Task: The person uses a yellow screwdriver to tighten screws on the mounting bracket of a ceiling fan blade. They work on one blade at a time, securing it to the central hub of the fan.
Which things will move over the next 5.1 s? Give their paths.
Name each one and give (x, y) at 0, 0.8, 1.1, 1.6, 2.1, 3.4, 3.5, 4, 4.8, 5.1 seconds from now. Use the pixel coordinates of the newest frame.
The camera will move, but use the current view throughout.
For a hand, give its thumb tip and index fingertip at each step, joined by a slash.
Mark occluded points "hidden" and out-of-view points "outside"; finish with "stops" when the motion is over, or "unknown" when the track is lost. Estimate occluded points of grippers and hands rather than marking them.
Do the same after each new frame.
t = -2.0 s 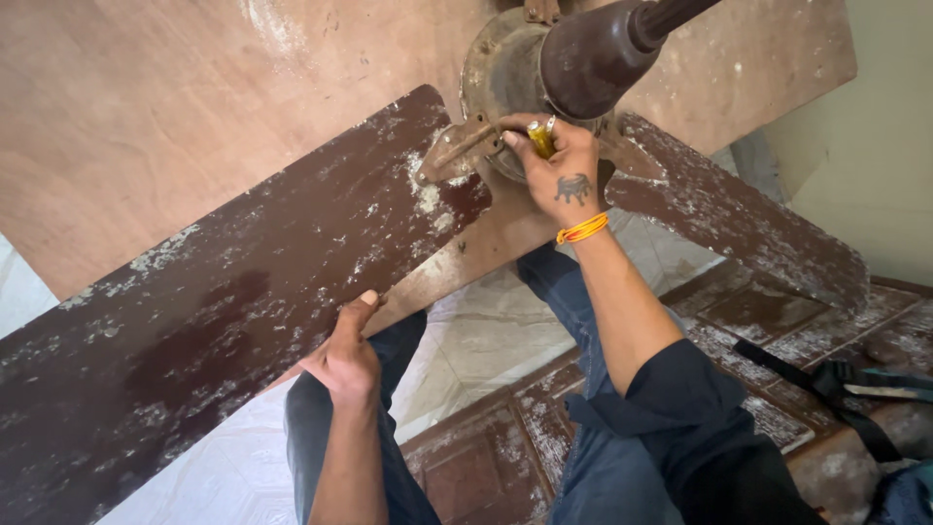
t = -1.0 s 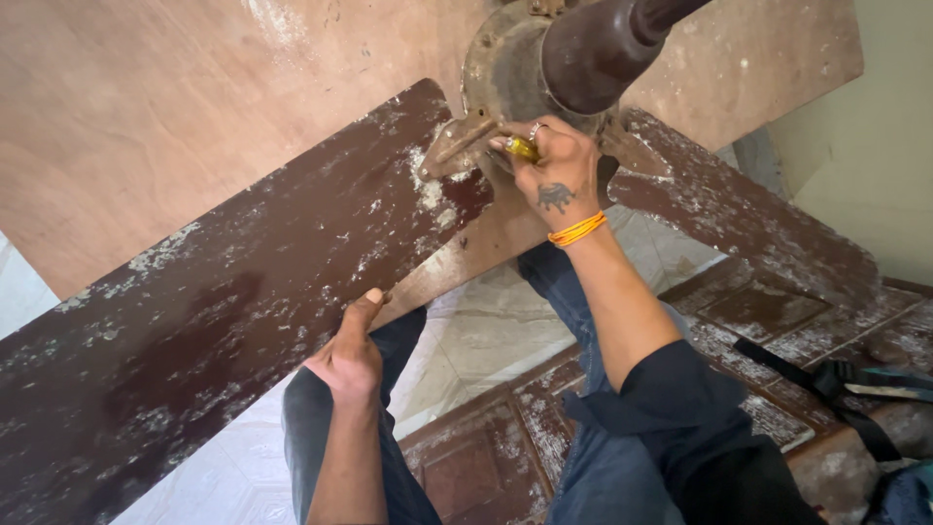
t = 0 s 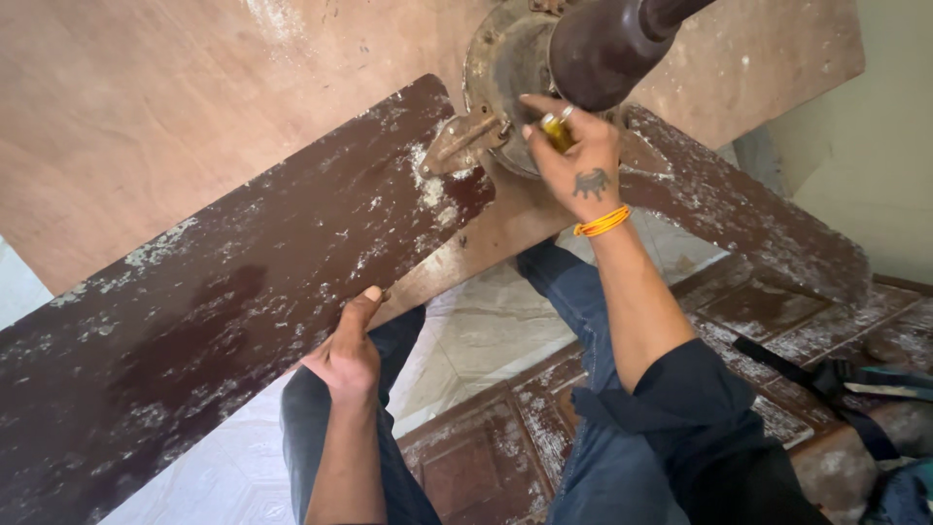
brown paint-flecked fan blade: (238, 290) (239, 287) (240, 288) (239, 287) (241, 290) (222, 280) (220, 281) (231, 281) (251, 285) (301, 260)
yellow screwdriver: (557, 133) (542, 140) (536, 145) (526, 153) (524, 149) (487, 143) (487, 142) (536, 138) (499, 155) (493, 156)
left hand: (367, 296)/(362, 285) (368, 296)/(360, 283) (368, 296)/(355, 283) (369, 295)/(358, 284) (371, 296)/(362, 289) (344, 289)/(352, 285) (343, 290)/(351, 286) (352, 292)/(362, 292) (345, 283)/(355, 280) (399, 275)/(405, 264)
right hand: (530, 129)/(529, 101) (520, 132)/(523, 116) (517, 137)/(514, 118) (531, 154)/(505, 122) (516, 147)/(508, 127) (483, 138)/(500, 141) (479, 133)/(503, 145) (514, 133)/(515, 116) (515, 162)/(488, 129) (510, 166)/(486, 128)

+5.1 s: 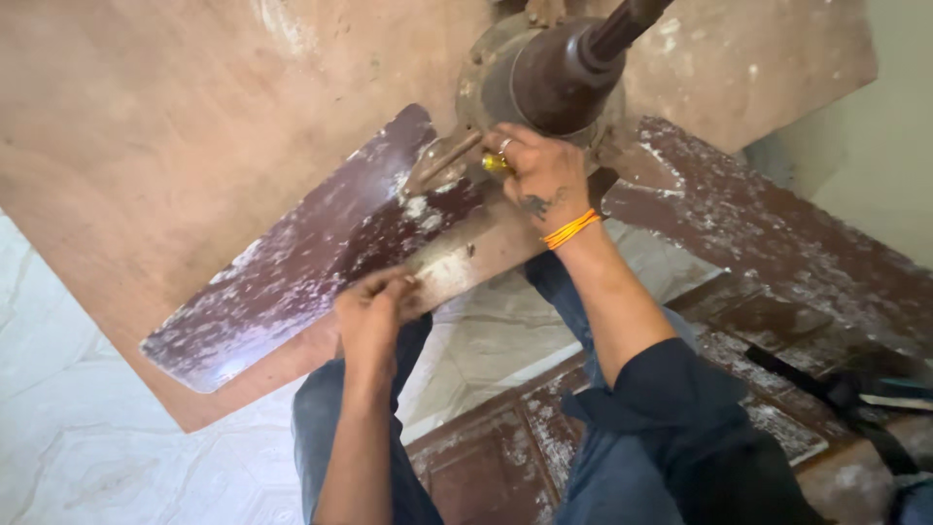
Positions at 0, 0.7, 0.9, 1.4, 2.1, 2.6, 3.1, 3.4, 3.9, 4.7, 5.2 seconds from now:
brown paint-flecked fan blade: (306, 262) (304, 260) (307, 262) (305, 264) (307, 290) (319, 300) (266, 252) (263, 231) (266, 239) (255, 237) (255, 241)
yellow screwdriver: (494, 162) (503, 161) (524, 152) (552, 139) (545, 148) (541, 149) (533, 148) (529, 151) (532, 154) (534, 159) (546, 156)
small metal screw: hidden hidden hidden (501, 143) (495, 164) (494, 165) (489, 167) (487, 169) (486, 167) (490, 180) (493, 176)
left hand: (402, 278)/(408, 267) (417, 176)/(370, 137) (425, 179)/(378, 141) (422, 182)/(377, 142) (394, 162)/(384, 147) (395, 142)/(370, 189) (402, 114)/(358, 150) (408, 99)/(356, 137) (411, 100)/(362, 137) (413, 108)/(363, 136) (414, 112)/(366, 141)
right hand: (511, 172)/(488, 134) (517, 173)/(494, 136) (506, 149)/(502, 134) (512, 147)/(511, 138) (507, 164)/(505, 159) (504, 166)/(502, 165) (497, 165)/(495, 162) (495, 170)/(491, 166) (494, 174)/(490, 162) (495, 192)/(496, 175) (501, 186)/(497, 167)

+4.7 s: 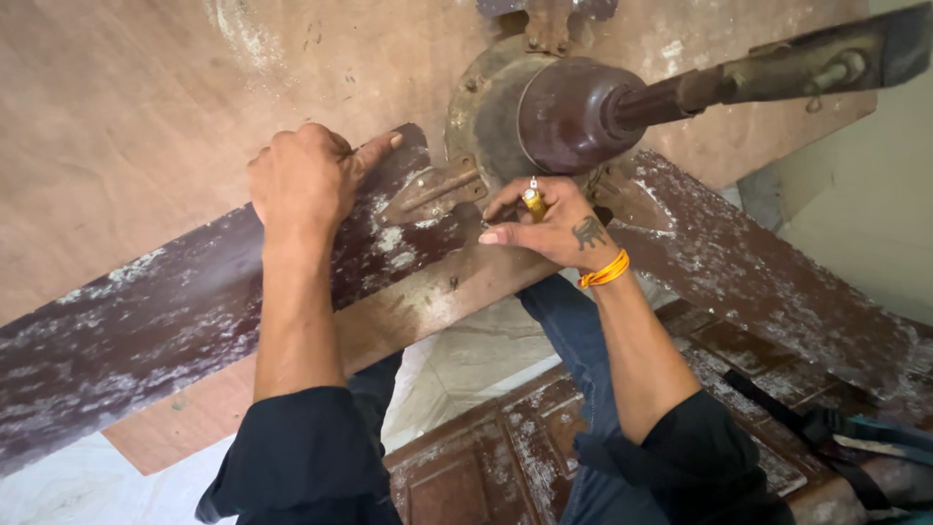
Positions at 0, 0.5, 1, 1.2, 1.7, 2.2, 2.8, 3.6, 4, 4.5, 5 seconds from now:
yellow screwdriver: (534, 203) (547, 200) (547, 199) (546, 199) (546, 197) stops
small metal screw: (484, 225) (488, 220) (488, 219) (488, 220) (487, 217) (488, 217) (489, 214) (487, 208) (488, 207) stops
right hand: (490, 239)/(490, 218) (496, 231)/(493, 209) (497, 229)/(494, 209) (496, 229)/(494, 209) (495, 228)/(495, 208) (494, 228)/(495, 208) (494, 226)/(497, 205) (495, 220)/(496, 201) (495, 218)/(496, 198) (495, 213)/(500, 195) (489, 208)/(494, 191)

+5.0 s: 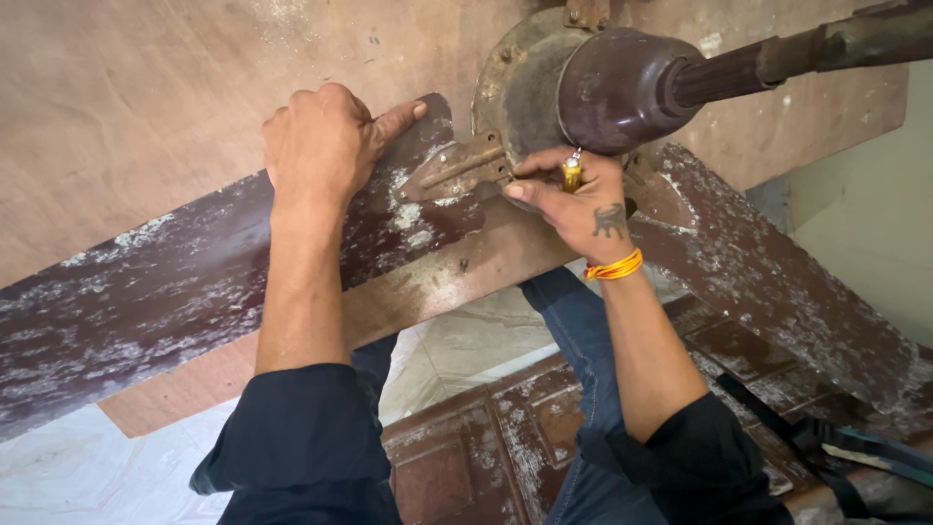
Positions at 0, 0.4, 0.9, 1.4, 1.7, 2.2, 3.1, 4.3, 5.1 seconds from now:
brown paint-flecked fan blade: (226, 258) (225, 261) (226, 267) (228, 265) (230, 265) (233, 267) (232, 270) (234, 272) (233, 280)
yellow screwdriver: (571, 174) (556, 176) (578, 169) (572, 172) (554, 175) (548, 175) (542, 174) (531, 189) (508, 185)
right hand: (513, 187)/(519, 170) (505, 182)/(512, 170) (520, 174)/(522, 164) (519, 174)/(512, 163) (513, 174)/(508, 162) (508, 171)/(505, 158) (508, 169)/(504, 156) (509, 177)/(509, 157) (506, 187)/(516, 177)

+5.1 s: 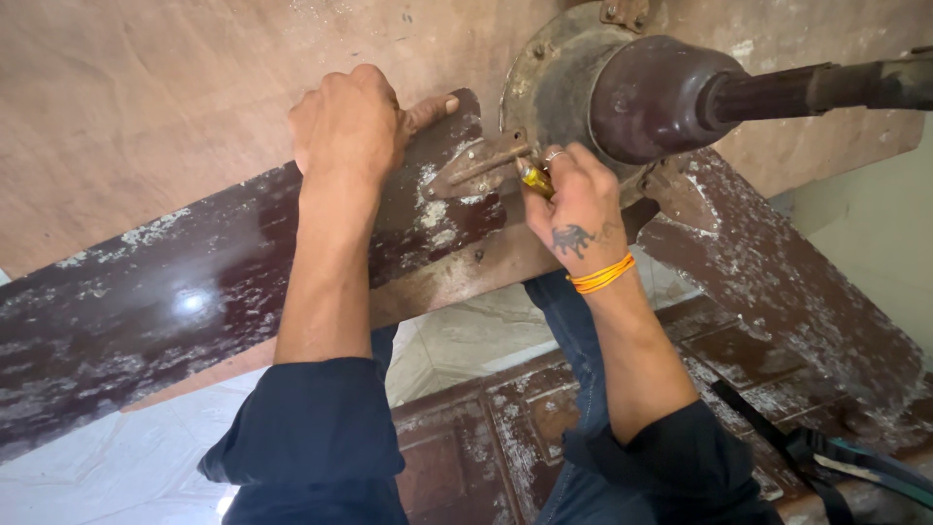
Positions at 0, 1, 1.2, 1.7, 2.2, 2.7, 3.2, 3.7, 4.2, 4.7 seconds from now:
yellow screwdriver: (536, 181) (572, 181) (569, 172) (575, 176) (571, 177) (572, 174) (571, 178) (572, 178) (572, 177) (492, 269)
left hand: (455, 106)/(372, 112) (453, 110)/(377, 126) (455, 111)/(375, 125) (453, 111)/(380, 129) (455, 115)/(378, 136) (457, 109)/(378, 126) (458, 110)/(377, 129) (457, 110)/(379, 131) stops
right hand: (534, 182)/(545, 173) (534, 174)/(544, 150) (525, 179)/(547, 160) (530, 173)/(547, 167) (530, 178)/(554, 162) (528, 175)/(553, 164) (526, 177)/(549, 167) (529, 172)/(556, 164) (530, 172)/(553, 175) (498, 284)/(503, 266)

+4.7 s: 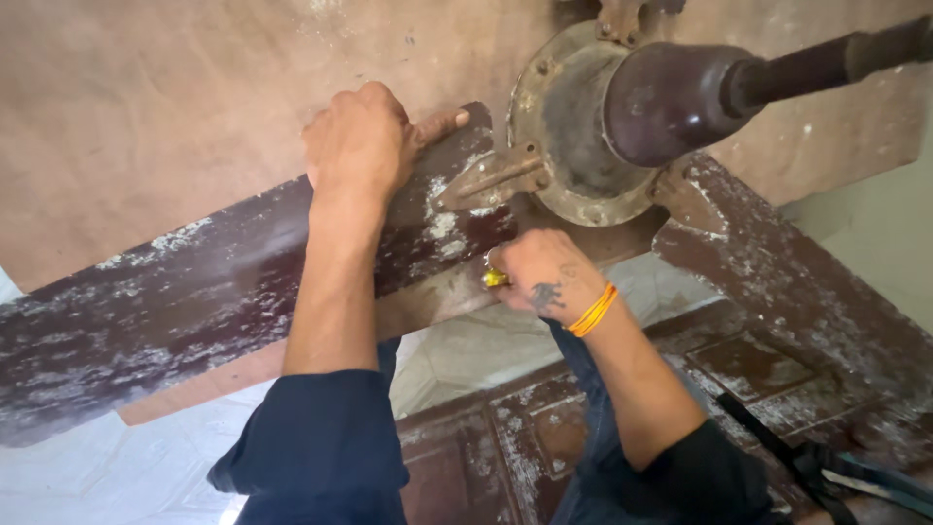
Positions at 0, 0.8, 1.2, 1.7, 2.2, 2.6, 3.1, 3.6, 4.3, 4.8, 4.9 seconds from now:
brown paint-flecked fan blade: (251, 273) (252, 286) (256, 287) (249, 297) (249, 305) (247, 310) (246, 312) (249, 306) (253, 300) stops
yellow screwdriver: (496, 277) (482, 295) (607, 214) (573, 183) (544, 186) (543, 180) (543, 176) (544, 177) (555, 176) stops
small metal screw: hidden hidden (535, 225) (547, 145) (529, 148) (524, 153) hidden hidden (532, 153) stops
right hand: (502, 292)/(507, 274) (497, 292)/(500, 286) (542, 236)/(540, 218) (553, 155)/(558, 131) (548, 193)/(533, 139) (540, 176)/(534, 142) (515, 155)/(538, 140) (523, 158)/(538, 147) (529, 159)/(541, 141) (528, 155)/(541, 150) (524, 152)/(548, 160)

